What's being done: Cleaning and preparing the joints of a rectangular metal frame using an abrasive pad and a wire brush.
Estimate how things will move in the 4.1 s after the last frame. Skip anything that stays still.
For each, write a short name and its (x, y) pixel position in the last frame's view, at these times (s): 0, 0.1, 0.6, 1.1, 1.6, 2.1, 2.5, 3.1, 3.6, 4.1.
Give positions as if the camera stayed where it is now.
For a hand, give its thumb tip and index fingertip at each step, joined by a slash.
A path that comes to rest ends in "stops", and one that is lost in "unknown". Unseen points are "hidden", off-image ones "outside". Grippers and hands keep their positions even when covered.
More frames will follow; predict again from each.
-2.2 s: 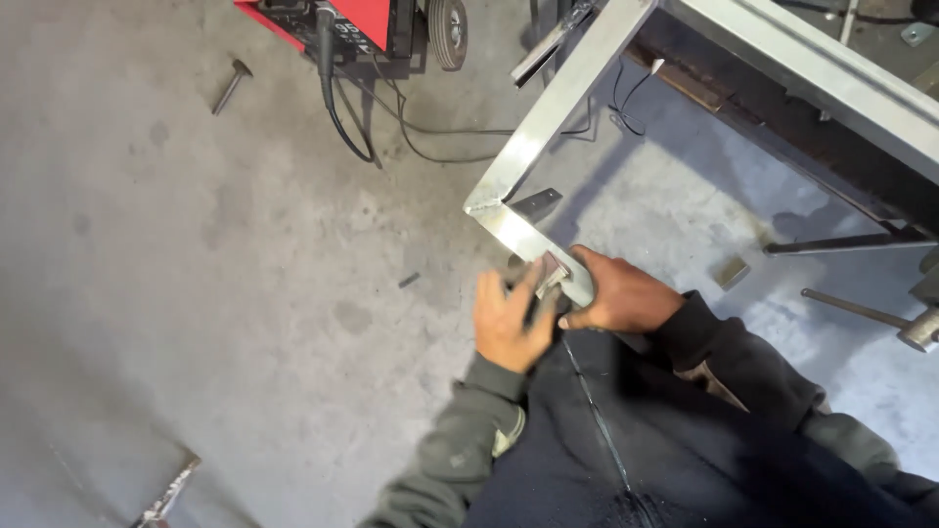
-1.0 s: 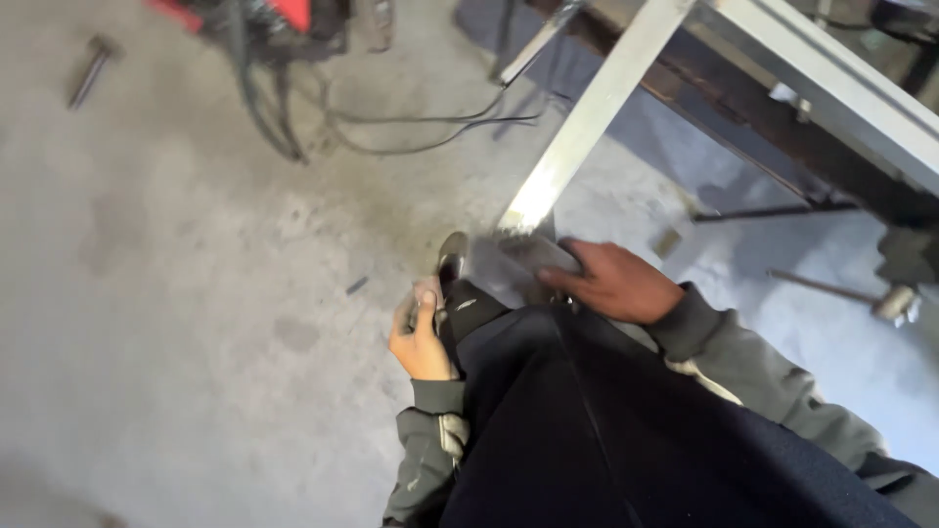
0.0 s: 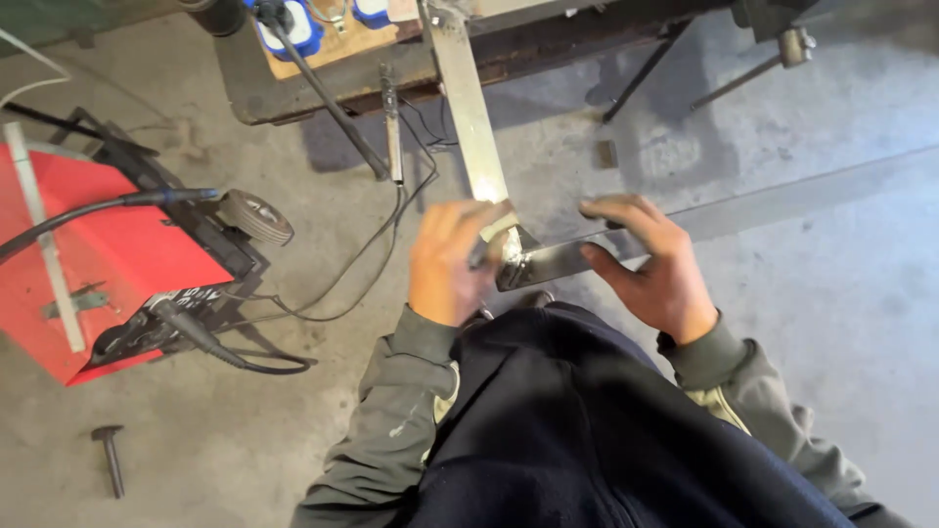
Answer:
brown abrasive sanding pad: (497, 232) (514, 238) (511, 246) (504, 232) (482, 199) (488, 245) (505, 245) (512, 262) (496, 192) (507, 257)
left hand: (513, 232)/(502, 205) (519, 257)/(520, 226) (516, 263)/(511, 245) (508, 256)/(502, 238) (490, 231)/(488, 211) (489, 272)/(493, 258) (502, 267)/(506, 252) (511, 273)/(512, 260) (512, 220)/(493, 181) (513, 260)/(503, 236)
right hand: (574, 252)/(578, 206) (533, 259)/(526, 210) (528, 262)/(518, 232) (518, 249)/(515, 226) (500, 217)/(499, 206) (500, 253)/(515, 245) (518, 242)/(525, 239) (519, 265)/(526, 253) (511, 218)/(515, 183) (525, 260)/(512, 241)

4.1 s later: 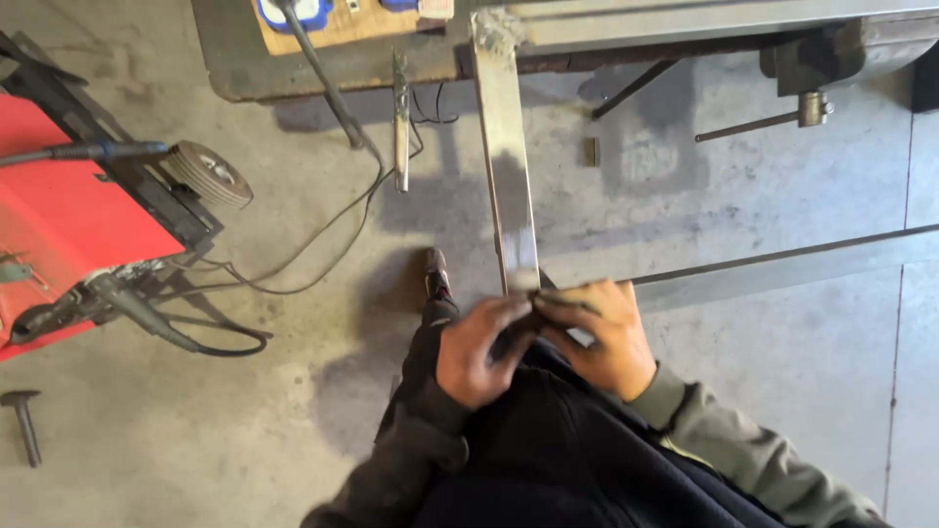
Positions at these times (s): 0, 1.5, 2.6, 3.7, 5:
brown abrasive sanding pad: (528, 309) (527, 303) (522, 281) (526, 326) (513, 322)
left hand: (537, 316)/(529, 289) (535, 312)/(533, 282) (531, 304)/(529, 287) (538, 333)/(533, 311) (525, 345)/(522, 328)
right hand: (543, 310)/(534, 291) (538, 305)/(538, 286) (532, 304)/(532, 279) (536, 325)/(535, 307) (520, 343)/(518, 325)

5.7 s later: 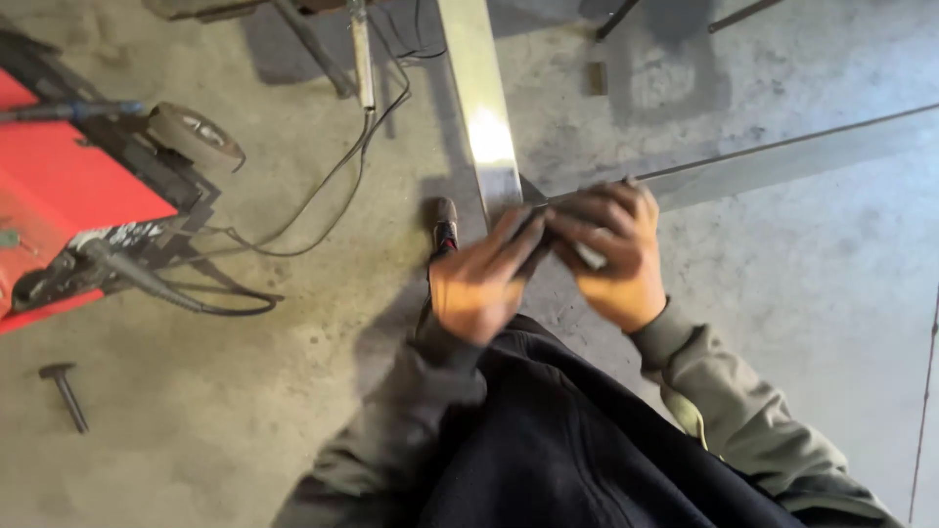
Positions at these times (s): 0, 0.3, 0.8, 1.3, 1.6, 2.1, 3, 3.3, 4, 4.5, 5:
brown abrasive sanding pad: (540, 223) (534, 211) (541, 215) (546, 214) (543, 208) (531, 203) (535, 217) (430, 116) (275, 272) (407, 309) (353, 249)
left hand: (537, 245)/(538, 225) (532, 242)/(533, 217) (529, 247)/(533, 218) (544, 242)/(548, 215) (547, 238)/(550, 217) (534, 230)/(533, 213) (511, 241)/(512, 214) (427, 153)/(401, 115) (264, 290)/(261, 268) (399, 315)/(395, 292) (341, 257)/(341, 239)
right hand: (538, 239)/(535, 219) (533, 230)/(528, 211) (539, 228)/(535, 207) (545, 231)/(541, 211) (545, 232)/(539, 209) (532, 232)/(528, 208) (546, 213)/(536, 199) (551, 185)/(565, 106) (406, 361)/(409, 327) (638, 304)/(647, 262) (458, 149)/(483, 53)

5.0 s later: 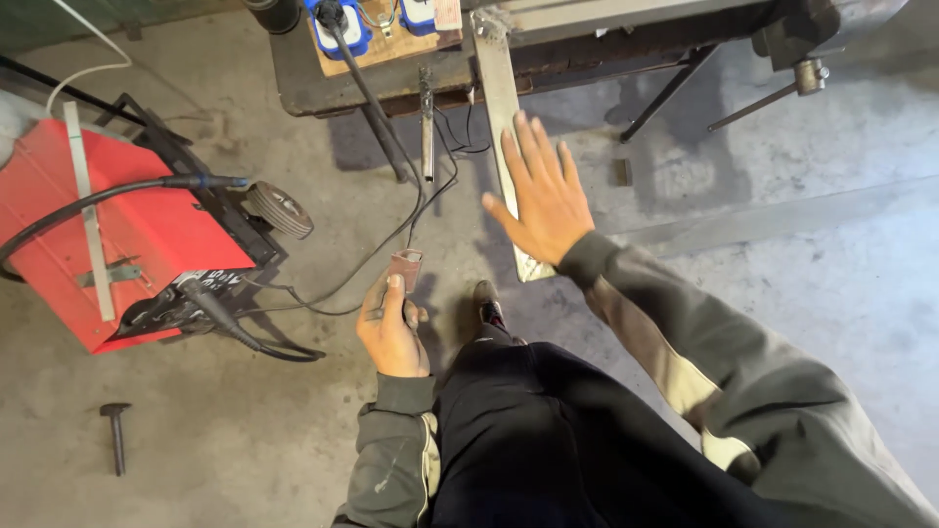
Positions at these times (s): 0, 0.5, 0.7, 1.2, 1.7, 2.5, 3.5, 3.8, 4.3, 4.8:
brown abrasive sanding pad: (403, 270) (450, 193) (452, 199) (438, 195) (441, 148) (488, 64) (491, 53) (493, 84) (486, 25) (501, 89)
left hand: (395, 273)/(395, 263) (450, 196)/(447, 191) (451, 200)/(447, 190) (431, 193)/(424, 186) (450, 167)/(429, 146) (496, 90)/(491, 69) (501, 68)/(499, 53) (498, 82)/(497, 70) (493, 40)/(488, 26) (504, 88)/(499, 69)
right hand: (489, 197)/(509, 131) (538, 232)/(542, 193) (525, 203)/(540, 200) (477, 125)/(496, 54) (484, 218)/(499, 214) (504, 77)/(486, 52) (515, 75)/(499, 48) (518, 99)/(506, 76) (511, 60)/(499, 37) (517, 109)/(510, 89)

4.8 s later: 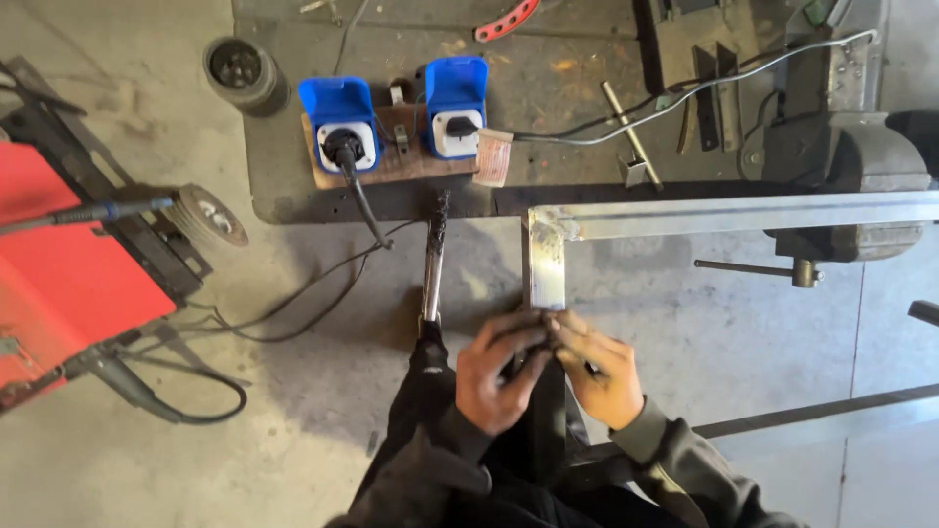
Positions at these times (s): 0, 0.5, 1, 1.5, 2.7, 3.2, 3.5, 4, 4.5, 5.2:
brown abrasive sanding pad: (544, 326) (540, 260) (547, 330) (547, 258) (535, 328) (539, 319) (538, 275) (552, 373) (557, 467) (554, 331)
left hand: (554, 341)/(551, 320) (550, 294)/(543, 271) (555, 341)/(552, 321) (559, 295)/(558, 275) (544, 339)/(540, 319) (548, 339)/(547, 323) (548, 316)/(543, 303) (555, 394)/(558, 375) (560, 479)/(561, 468) (550, 356)/(552, 340)
right hand: (554, 337)/(551, 318) (556, 290)/(547, 263) (560, 339)/(552, 313) (565, 293)/(555, 267) (546, 345)/(534, 322) (545, 331)/(534, 314) (565, 311)/(556, 285) (566, 387)/(557, 369) (568, 474)/(564, 452) (567, 368)/(563, 357)

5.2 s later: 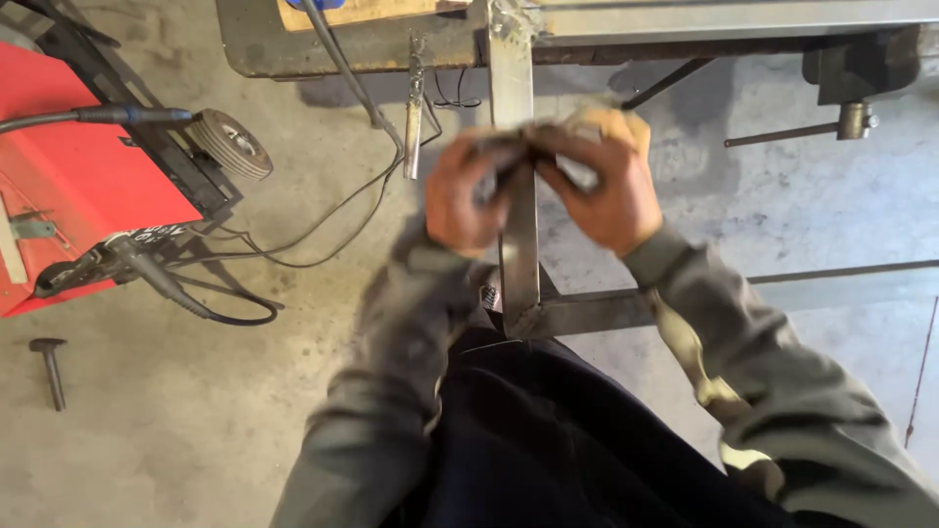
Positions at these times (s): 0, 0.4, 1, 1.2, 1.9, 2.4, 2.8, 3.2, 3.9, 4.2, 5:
brown abrasive sanding pad: (521, 142) (510, 161) (521, 282) (513, 196) outside outside (415, 130) (401, 97) outside outside outside
left hand: (521, 179)/(522, 158) (522, 178)/(499, 159) (533, 304)/(529, 291) (524, 218)/(524, 197) outside outside (391, 118)/(421, 117) (380, 78)/(415, 70) outside outside outside
right hand: (535, 184)/(526, 163) (530, 181)/(528, 144) (536, 306)/(523, 284) (524, 219)/(515, 191) outside (504, 201)/(547, 157) (469, 290)/(552, 260) (433, 306)/(453, 284) (514, 49)/(569, 33) outside outside

